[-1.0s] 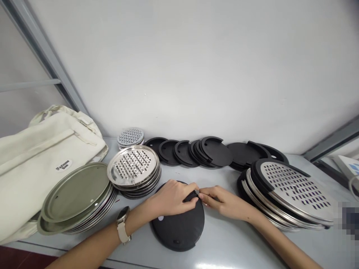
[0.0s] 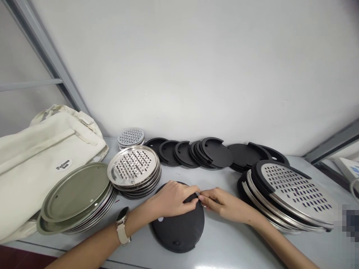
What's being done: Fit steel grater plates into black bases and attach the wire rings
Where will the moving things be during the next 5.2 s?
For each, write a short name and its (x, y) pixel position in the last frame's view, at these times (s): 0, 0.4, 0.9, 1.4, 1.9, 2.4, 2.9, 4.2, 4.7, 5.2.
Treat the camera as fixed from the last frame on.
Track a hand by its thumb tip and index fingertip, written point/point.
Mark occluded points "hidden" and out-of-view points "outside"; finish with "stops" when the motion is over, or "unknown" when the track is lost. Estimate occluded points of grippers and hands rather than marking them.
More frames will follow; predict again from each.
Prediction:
left hand: (196, 200)/(196, 197) (196, 200)/(197, 197) (195, 200)/(203, 190) (195, 201)/(202, 191) (195, 200)/(202, 190) (195, 201)/(201, 188) (194, 201)/(201, 189) (193, 201)/(202, 192) stops

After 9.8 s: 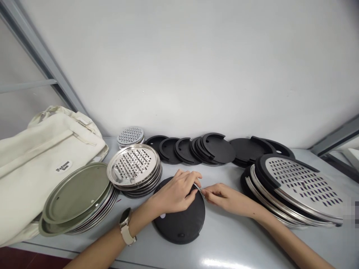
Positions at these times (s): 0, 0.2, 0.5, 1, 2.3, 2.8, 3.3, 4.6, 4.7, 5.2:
round black base with grater plate: (178, 210) (178, 210) (178, 210) (178, 210) (178, 210) (178, 210) (178, 209) (179, 210) (179, 212) (179, 218)
left hand: (195, 190)/(204, 181) (195, 189)/(202, 180) (195, 190)/(200, 179) (191, 181)/(197, 183) (191, 180)/(196, 184) (190, 180)/(196, 183) (190, 179)/(195, 184) (192, 194)/(187, 192) (193, 197)/(188, 195) (195, 205)/(189, 202)
right hand: (203, 193)/(217, 201) (202, 192)/(216, 201) (200, 189)/(214, 201) (200, 186)/(204, 192) (202, 187)/(206, 194) (199, 189)/(210, 196) (198, 190)/(201, 191) (199, 187)/(203, 193) (199, 188)/(205, 195) (199, 192)/(204, 196)

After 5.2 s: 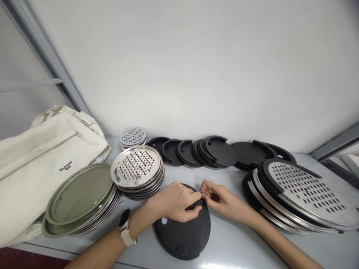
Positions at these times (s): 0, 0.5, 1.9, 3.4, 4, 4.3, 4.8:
left hand: (198, 209)/(192, 205) (198, 209)/(192, 205) (199, 209)/(194, 203) (197, 200)/(191, 201) stops
right hand: (203, 196)/(207, 199) (202, 196)/(209, 201) (200, 193)/(211, 202) (202, 192)/(210, 202) (208, 183)/(209, 189) (204, 184)/(206, 192) (202, 188)/(204, 191)

